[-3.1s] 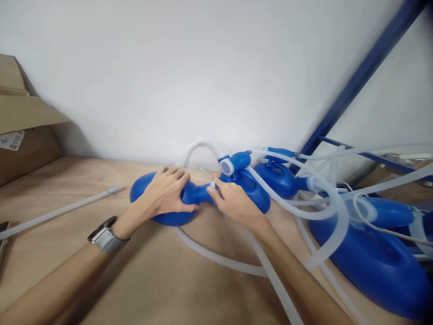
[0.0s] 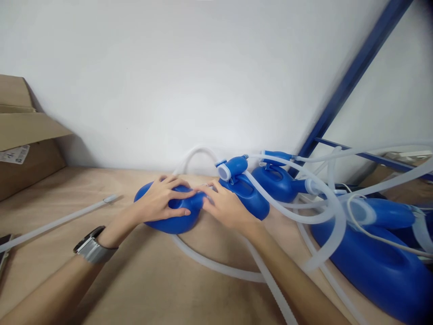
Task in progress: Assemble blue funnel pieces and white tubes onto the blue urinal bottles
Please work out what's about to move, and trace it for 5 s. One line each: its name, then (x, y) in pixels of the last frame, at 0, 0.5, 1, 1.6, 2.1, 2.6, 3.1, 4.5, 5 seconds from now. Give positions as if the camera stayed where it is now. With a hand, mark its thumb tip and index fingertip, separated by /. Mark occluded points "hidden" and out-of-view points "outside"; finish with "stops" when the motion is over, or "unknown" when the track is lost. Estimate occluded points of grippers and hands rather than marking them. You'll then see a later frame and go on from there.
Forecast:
blue urinal bottle: (170, 209) (170, 210) (170, 210) (170, 210) (170, 212) (156, 209) (146, 212) (126, 176) (132, 163)
blue funnel piece with clip: (221, 213) (221, 213) (221, 213) (221, 213) (221, 213) (221, 213) (221, 213) (221, 213) (212, 206)
white corrugated tube: (274, 289) (277, 291) (276, 291) (278, 291) (283, 293) (288, 291) (283, 287) (191, 289) (193, 292)
left hand: (190, 211)/(198, 195) (190, 213)/(198, 195) (190, 217)/(198, 195) (190, 217)/(198, 201) (186, 212)/(191, 185) (174, 191)/(178, 180) (170, 204)/(179, 185) (120, 164)/(117, 169) (111, 189)/(96, 199)
right hand: (205, 198)/(194, 187) (206, 197)/(196, 191) (205, 197)/(197, 192) (205, 199)/(193, 196) (204, 209)/(204, 180) (209, 195)/(205, 177) (209, 205)/(202, 179) (212, 218)/(203, 191) (228, 218)/(217, 182)

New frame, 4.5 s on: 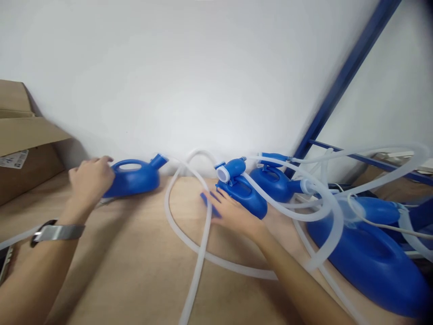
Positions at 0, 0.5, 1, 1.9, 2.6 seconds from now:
blue urinal bottle: (132, 180) (137, 168) stops
blue funnel piece with clip: (212, 205) (214, 207) (235, 182) (225, 181) (241, 188)
white corrugated tube: (194, 289) (195, 292) (217, 294) (222, 292) (223, 291)
left hand: (121, 167)/(118, 172) (112, 192)/(97, 202) (152, 177)/(149, 180) (166, 187)/(173, 180) (182, 202)/(190, 185)
right hand: (213, 219)/(203, 193) (227, 219)/(217, 184) (244, 195)/(232, 162) (240, 191)/(229, 163) (260, 163)/(245, 149)

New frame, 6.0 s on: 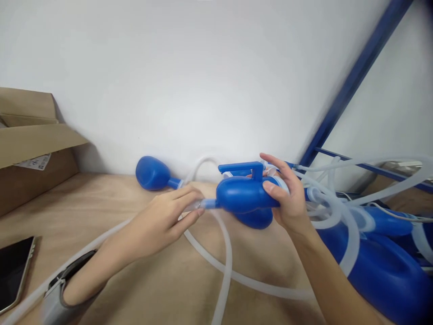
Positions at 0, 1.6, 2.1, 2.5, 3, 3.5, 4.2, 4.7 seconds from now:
blue funnel piece with clip: hidden (240, 195) (248, 206) (251, 209) (255, 213) (244, 188) stops
white corrugated tube: (224, 293) (209, 293) (204, 300) (205, 299) (210, 295) (217, 290) stops
left hand: (202, 210)/(205, 207) (201, 206)/(195, 213) (197, 208)/(185, 223) (201, 213)/(192, 232) (217, 233)/(203, 230) (207, 210)/(213, 197) (201, 193)/(209, 196) (201, 192)/(201, 212)

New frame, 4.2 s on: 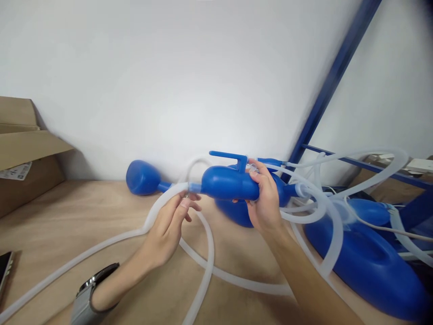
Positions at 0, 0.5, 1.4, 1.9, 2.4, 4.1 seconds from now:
blue urinal bottle: (143, 178) (143, 178) (143, 178) (143, 178) (144, 177) (121, 191)
blue funnel piece with clip: (230, 183) (228, 185) (221, 196) (226, 190) (247, 180) (238, 202)
white corrugated tube: (202, 293) (202, 293) (211, 290) (210, 288) (211, 288) hidden
left hand: (186, 194)/(197, 197) (187, 193)/(187, 214) (191, 200)/(185, 214) (198, 197)/(200, 217) (151, 180)/(147, 168) (196, 299)/(191, 227)
right hand: (250, 171)/(244, 160) (248, 175)/(244, 162) (236, 200)/(232, 182) (247, 181)/(241, 167) (260, 161)/(271, 149) (246, 192)/(257, 162)

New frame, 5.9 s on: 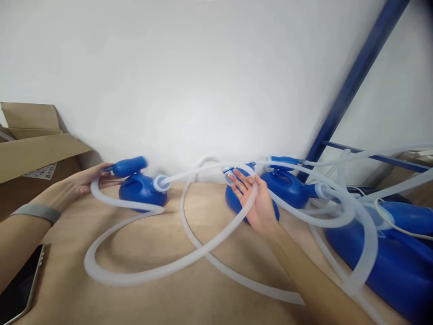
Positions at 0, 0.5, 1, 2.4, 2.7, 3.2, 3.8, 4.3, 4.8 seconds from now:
blue urinal bottle: (142, 193) (115, 194) (86, 196) stops
blue funnel piece with clip: (129, 166) (109, 167) (75, 168) (68, 167) stops
white corrugated tube: (145, 276) (130, 257) (119, 243) (77, 252) stops
blue urinal bottle: (244, 203) (252, 207) (238, 230) (232, 263) (235, 264) (237, 267) (239, 269) (252, 270) (252, 270)
blue funnel piece with clip: (240, 172) (244, 174) (227, 185) (223, 199) (223, 201) (222, 202) (227, 203) (189, 201) (192, 203)
white corrugated tube: (267, 291) (267, 291) (283, 305) outside outside outside outside outside outside
translucent white lid: (231, 179) (231, 179) (212, 190) hidden (140, 242) stops
white plastic ring: hidden hidden hidden (208, 201) (207, 204) (205, 208) (146, 264) stops
right hand: (250, 174)/(248, 185) (250, 184)/(252, 173) (231, 211)/(240, 186) (217, 211)/(224, 189) (218, 213)/(225, 191) (219, 217)/(222, 192) (228, 218)/(226, 189) (227, 218)/(215, 183) (230, 204)/(230, 184)

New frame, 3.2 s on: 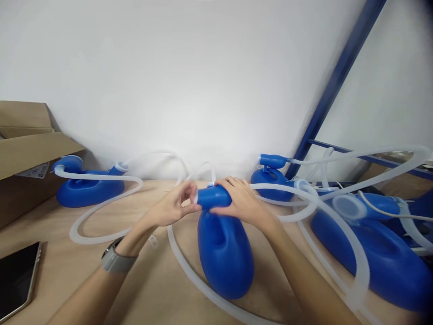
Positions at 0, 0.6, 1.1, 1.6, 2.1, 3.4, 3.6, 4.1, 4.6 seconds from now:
blue urinal bottle: (226, 252) (228, 253) (238, 251) stops
blue funnel piece with clip: (214, 196) (219, 196) (182, 194) (185, 195) (188, 197) (192, 190) (191, 191) (192, 194) (198, 193)
white corrugated tube: (235, 311) (234, 311) (217, 313) (196, 313) (194, 314) (170, 305) (160, 305) (157, 304) (155, 301)
white plastic ring: (196, 197) (145, 243) stops
left hand: (203, 207)/(192, 199) (186, 209)/(185, 193) (180, 206)/(181, 184) (175, 211)/(180, 177) (176, 214)/(182, 178) (183, 204)/(184, 177) (181, 200)/(184, 176) (181, 205)/(185, 180) (192, 210)/(187, 179)
right hand: (211, 210)/(214, 187) (220, 210)/(218, 184) (218, 210)/(207, 178) (219, 196)/(220, 178) (227, 200)/(219, 166) (223, 193)/(220, 178) (223, 193)/(221, 180) (229, 198)/(228, 188) (215, 204)/(219, 190)

